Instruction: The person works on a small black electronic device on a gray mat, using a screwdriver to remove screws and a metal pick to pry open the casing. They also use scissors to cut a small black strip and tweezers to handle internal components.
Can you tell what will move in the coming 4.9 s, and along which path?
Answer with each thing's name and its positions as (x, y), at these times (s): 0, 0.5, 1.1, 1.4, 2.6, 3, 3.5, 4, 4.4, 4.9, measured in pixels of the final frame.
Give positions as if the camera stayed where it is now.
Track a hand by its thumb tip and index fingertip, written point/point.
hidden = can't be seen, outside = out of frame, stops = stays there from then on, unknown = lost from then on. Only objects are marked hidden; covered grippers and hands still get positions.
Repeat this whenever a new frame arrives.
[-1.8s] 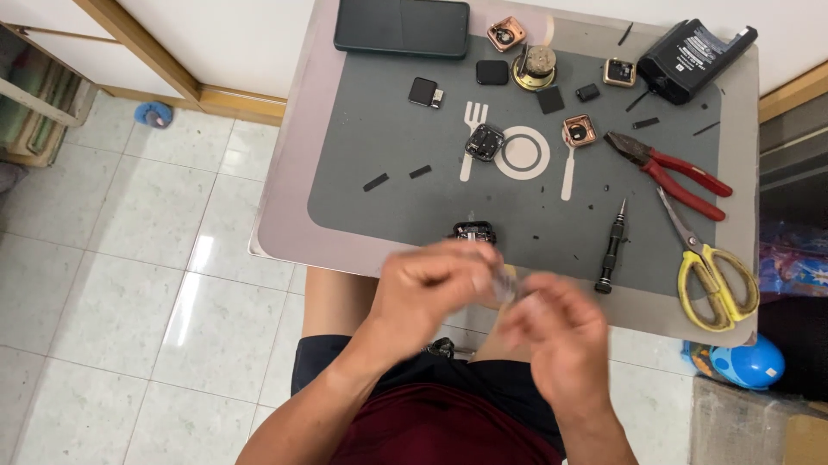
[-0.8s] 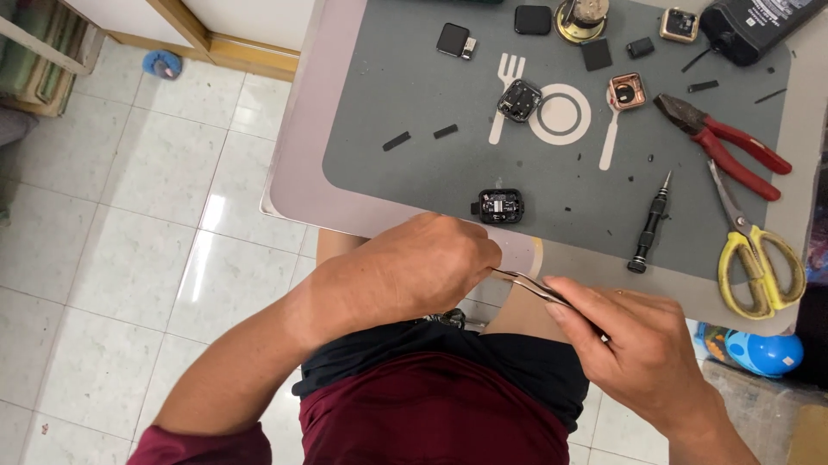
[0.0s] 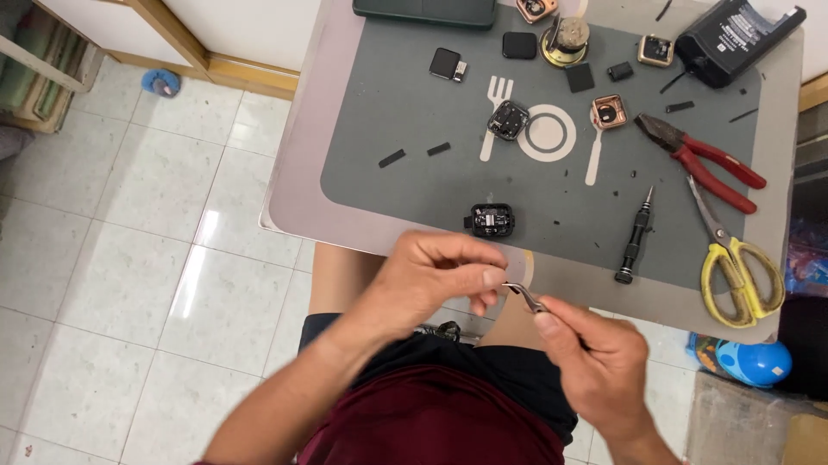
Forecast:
curved metal tweezers: (536, 305) (538, 298) (541, 297) (541, 297) (547, 297) (571, 266) (531, 214) (521, 210) stops
thin black strip: (508, 287) (510, 281) (508, 277) (509, 277) (516, 275) (534, 240) hidden hidden hidden hidden
left hand: (499, 277)/(507, 266) (500, 260)/(512, 272) (505, 257)/(512, 277) (506, 256)/(513, 276) (511, 250)/(520, 273) (476, 230)/(482, 219) (485, 245)/(474, 194) (484, 236)/(478, 198) stops
right hand: (542, 323)/(536, 295) (546, 316)/(535, 291) (548, 313)/(535, 289) (548, 313)/(535, 290) (554, 312)/(542, 290) (578, 285)/(574, 259) (540, 210)/(545, 215) (539, 198)/(549, 212) (541, 195)/(542, 207) (536, 192)/(541, 204)

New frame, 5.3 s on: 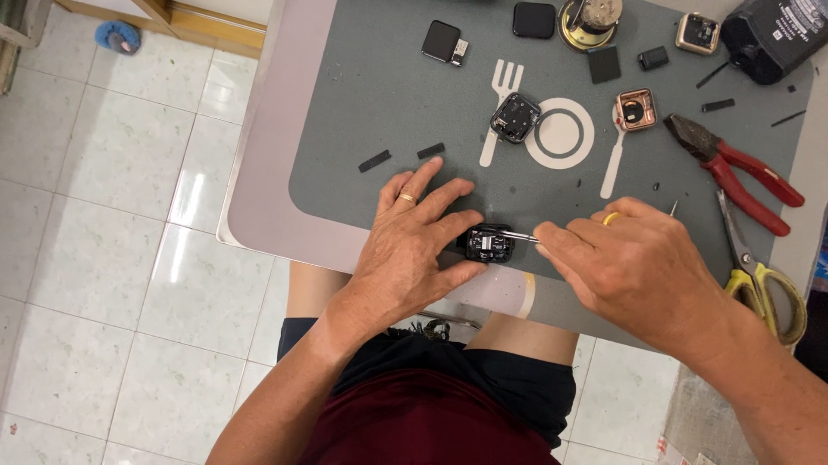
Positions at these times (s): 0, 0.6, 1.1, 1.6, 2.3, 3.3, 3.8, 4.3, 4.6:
right hand: (549, 234)/(562, 246) (564, 226)/(555, 243) (539, 224)/(547, 232) (536, 219)/(551, 234) (558, 235)/(545, 244) (545, 239)/(556, 238) (549, 235)/(561, 242) (546, 233)/(564, 246) (556, 228)/(561, 247)

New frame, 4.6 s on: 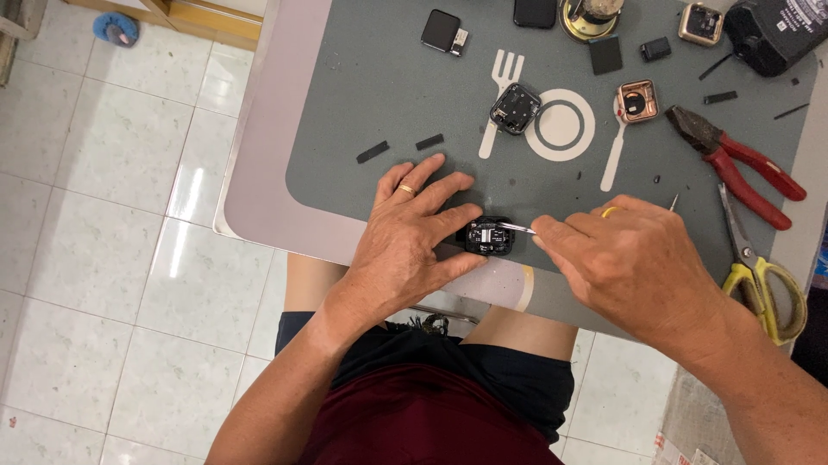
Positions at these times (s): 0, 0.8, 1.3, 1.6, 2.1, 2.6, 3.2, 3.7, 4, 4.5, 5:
curved metal tweezers: (529, 231) (659, 223) (582, 240) (578, 254) (588, 253) (565, 241) (570, 248) (557, 254) (554, 256) (569, 254) (588, 264)
small black open device casing: (488, 236) (499, 238) (544, 318) (528, 317) (503, 262) (479, 240) (486, 236) stops
left hand: (485, 261)/(479, 212) (493, 263)/(485, 209) (515, 325)/(519, 239) (508, 307)/(512, 231) (495, 277)/(483, 215) (478, 258)/(466, 212) (474, 264)/(470, 205) (477, 263)/(474, 211) (475, 265)/(478, 216) (477, 268)/(474, 218) (480, 260)/(470, 215)
right hand: (554, 221)/(559, 241) (649, 241)/(651, 213) (567, 251)/(559, 296) (561, 264)/(542, 259) (574, 267)/(549, 262) (566, 263)/(560, 244) (564, 268)/(572, 247) (555, 274)/(563, 254) (553, 275)/(558, 253) (572, 275)/(568, 249) (586, 285)/(581, 265)

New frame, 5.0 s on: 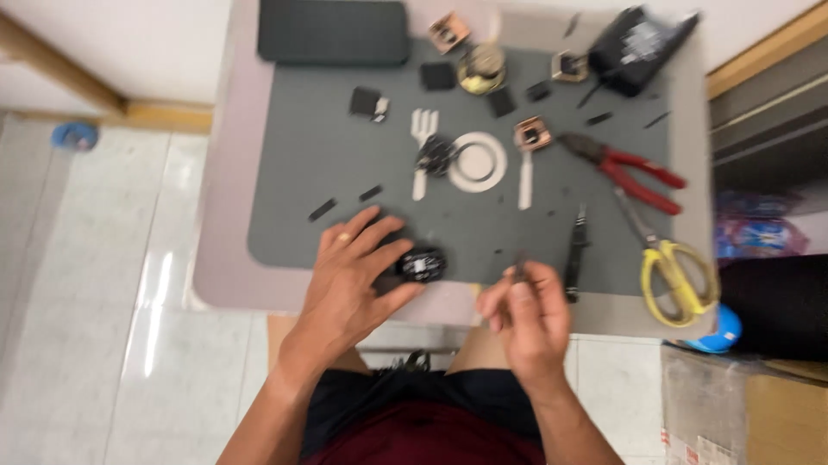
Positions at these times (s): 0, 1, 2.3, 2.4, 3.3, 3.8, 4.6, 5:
curved metal tweezers: (520, 271) (685, 123) (535, 304) (533, 304) (481, 332) (514, 242) stops
yellow-handled scissors: (661, 254) (661, 254) (661, 254) (661, 254) (661, 254) (661, 254) (648, 368) (515, 255)
thin black strip: (657, 120) (651, 126) (479, 277) (470, 298) (447, 300) (444, 284) (439, 280) (438, 278)
left hand: (424, 284)/(408, 247) (420, 284)/(405, 246) (485, 287)/(487, 274) (462, 275)/(472, 267) (444, 291)/(457, 288) (431, 283)/(435, 277) (409, 264)/(424, 267) (414, 278)/(430, 276)
right hand: (518, 289)/(511, 272) (654, 133)/(652, 114) (489, 289)/(479, 292) (490, 289)/(481, 287) (488, 328)/(467, 304) (590, 255)/(598, 229) (609, 383)/(634, 297) (464, 288)/(482, 236)

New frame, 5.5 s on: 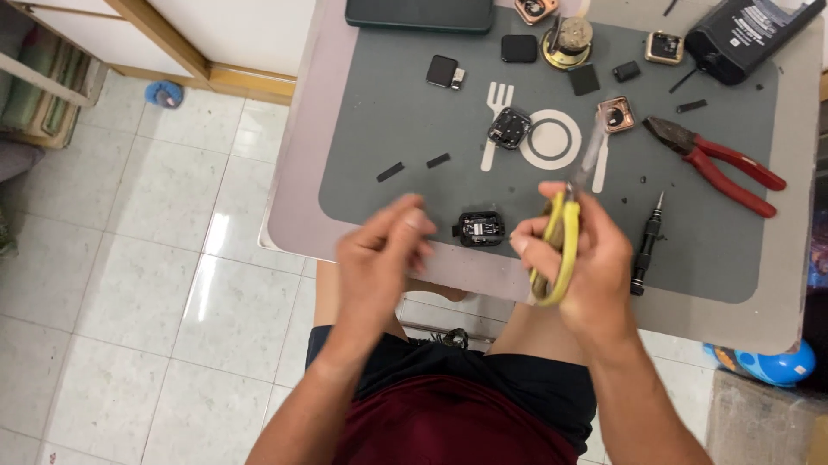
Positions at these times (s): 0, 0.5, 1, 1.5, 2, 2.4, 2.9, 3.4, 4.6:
yellow-handled scissors: (568, 213) (543, 185) (536, 189) (533, 189) (531, 189) (533, 188) (548, 191) (562, 278) (596, 346)
thin black strip: (497, 234) (494, 219) (485, 219) (487, 219) (484, 222) (490, 224) hidden hidden (586, 278)
left hand: (416, 216)/(424, 202) (466, 243)/(454, 206) (473, 259)/(462, 205) (474, 257)/(463, 210) (477, 252)/(481, 226) (482, 227)/(491, 218) (483, 226)/(489, 227) (480, 225)/(484, 227) (579, 277)/(591, 295)
right hand: (519, 240)/(539, 194) (504, 224)/(524, 175) (500, 229)/(520, 177) (500, 233)/(516, 183) (501, 230)/(515, 182) (504, 228)/(517, 181) (509, 228)/(529, 181) (530, 297)/(536, 263) (557, 355)/(566, 299)

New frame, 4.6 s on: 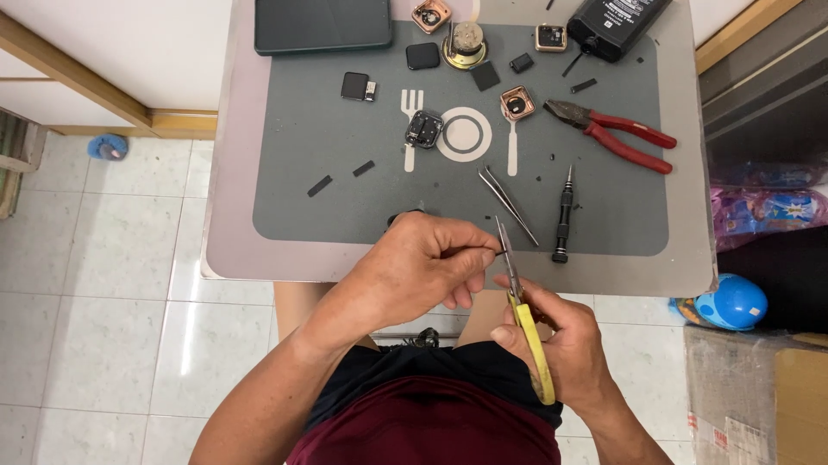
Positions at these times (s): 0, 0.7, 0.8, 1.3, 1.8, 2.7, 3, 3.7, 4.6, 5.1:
curved metal tweezers: (510, 207) (510, 207) (510, 207) (510, 207) (523, 195) (484, 262) (494, 264) (511, 264) (496, 277) (498, 278)
yellow-handled scissors: (523, 315) (519, 316) (523, 316) (619, 190) (606, 193) stops
thin black strip: (495, 253) (497, 253) (494, 253) (460, 246) (450, 255) (430, 274) (433, 266) (430, 267) (445, 277) (444, 276)
left hand: (488, 253)/(504, 268) (480, 251)/(496, 277) (486, 252)/(494, 275) (454, 255)/(475, 240) (396, 252)/(402, 242) (405, 281)/(411, 257) (418, 282)/(426, 257) (409, 259)/(429, 259) (414, 262)/(429, 279) (416, 262)/(428, 277)
right hand: (493, 330)/(498, 278) (486, 328)/(504, 282) (490, 326)/(507, 289) (630, 213)/(628, 189) (518, 199)/(520, 191) (453, 273)/(454, 277) (456, 274)/(450, 273) (514, 280)/(507, 257) (504, 286)/(500, 271) (505, 287)/(501, 272)

